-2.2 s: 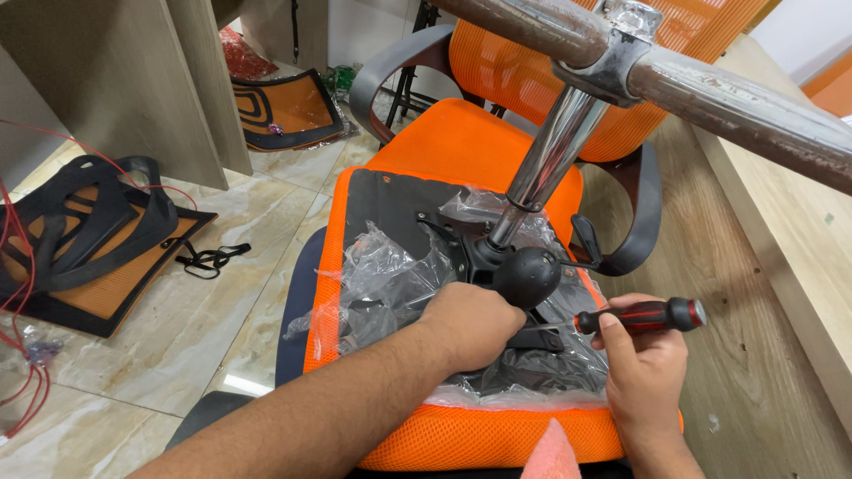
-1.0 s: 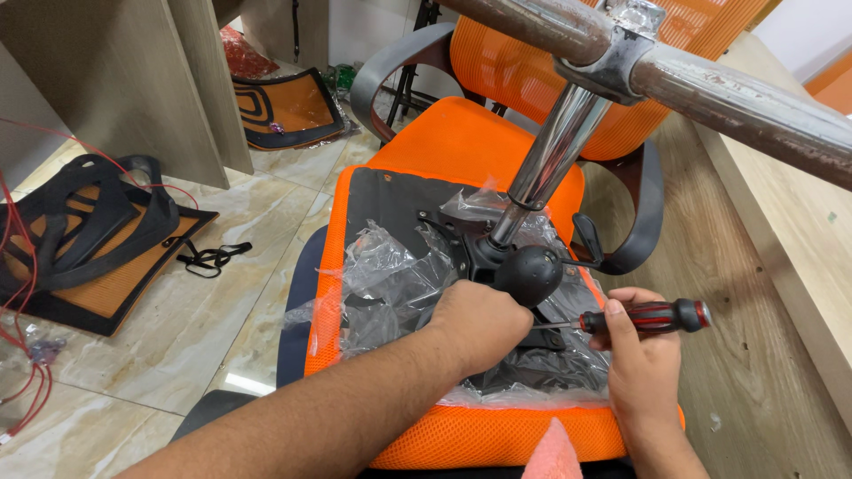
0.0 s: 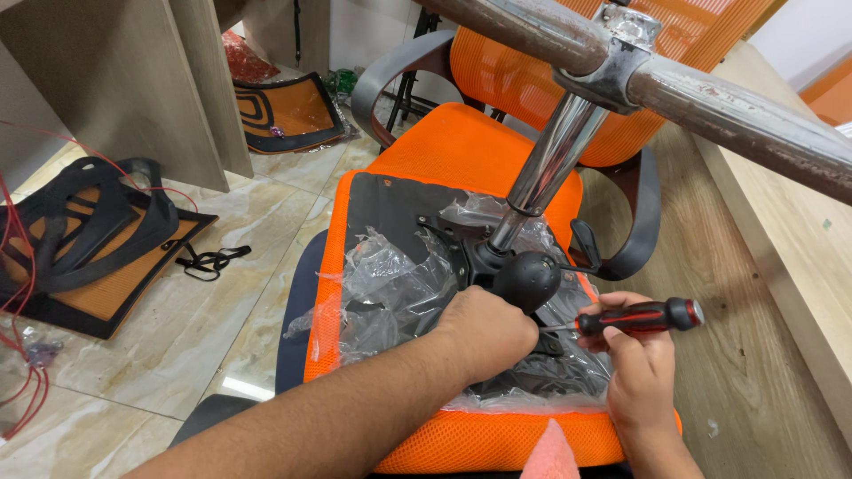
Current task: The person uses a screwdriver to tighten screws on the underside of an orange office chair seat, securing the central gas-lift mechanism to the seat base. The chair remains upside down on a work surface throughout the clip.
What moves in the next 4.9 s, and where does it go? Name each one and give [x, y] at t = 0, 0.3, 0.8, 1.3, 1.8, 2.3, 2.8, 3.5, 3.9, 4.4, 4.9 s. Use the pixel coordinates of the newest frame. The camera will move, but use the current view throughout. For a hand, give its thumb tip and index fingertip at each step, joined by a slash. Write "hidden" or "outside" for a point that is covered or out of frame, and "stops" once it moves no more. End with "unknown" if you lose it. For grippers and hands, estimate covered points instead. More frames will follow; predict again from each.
right hand: [610, 328]/[610, 304] [605, 315]/[599, 308] [612, 312]/[602, 310] [615, 312]/[603, 307] [630, 311]/[629, 307] [633, 325]/[640, 304] [615, 311]/[628, 299] [631, 327]/[633, 299] [628, 319]/[633, 300] [623, 323]/[628, 299] [609, 320]/[611, 315]

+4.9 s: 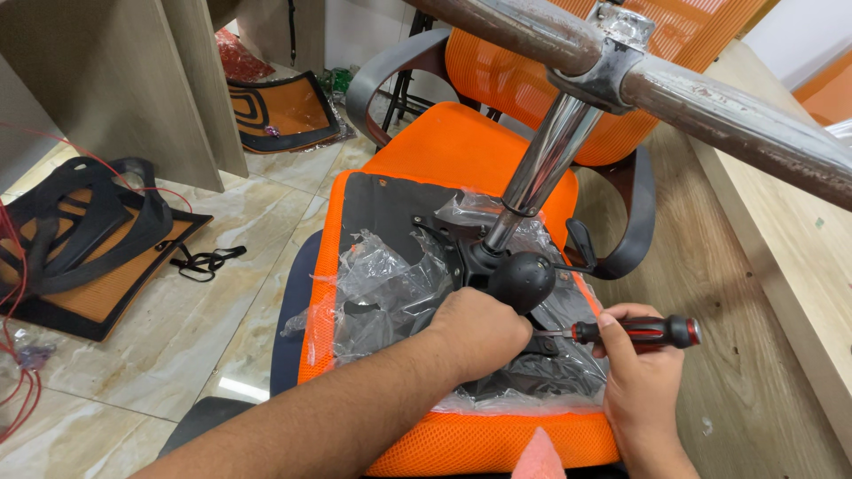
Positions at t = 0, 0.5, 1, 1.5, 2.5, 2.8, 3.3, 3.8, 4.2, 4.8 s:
right hand: [603, 318]/[606, 314] [620, 312]/[625, 300] [606, 322]/[623, 304] [608, 317]/[617, 314] [611, 313]/[617, 311] [616, 332]/[637, 301] [610, 324]/[630, 306] [606, 318]/[618, 312] [608, 323]/[610, 306] [617, 331]/[625, 315]

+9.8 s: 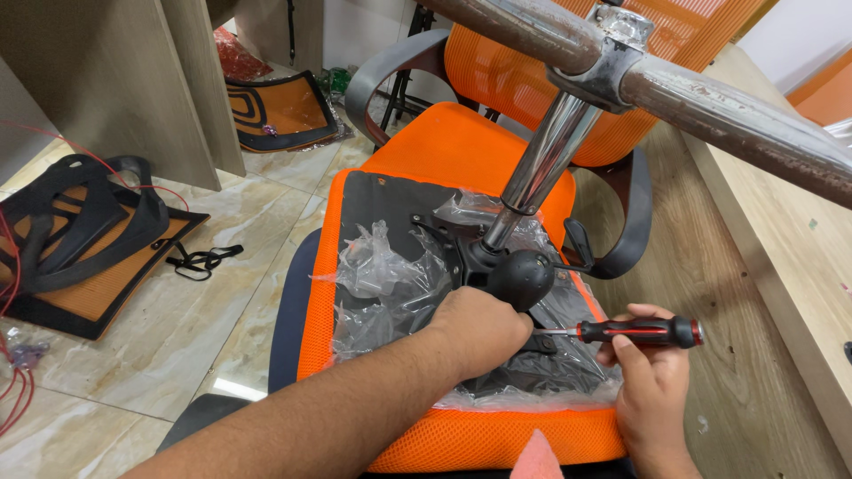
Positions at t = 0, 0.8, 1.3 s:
red and black screwdriver: [628, 331] [659, 347] [630, 349]
right hand: [620, 336]/[635, 308] [649, 353]/[677, 334] [614, 356]/[647, 331]

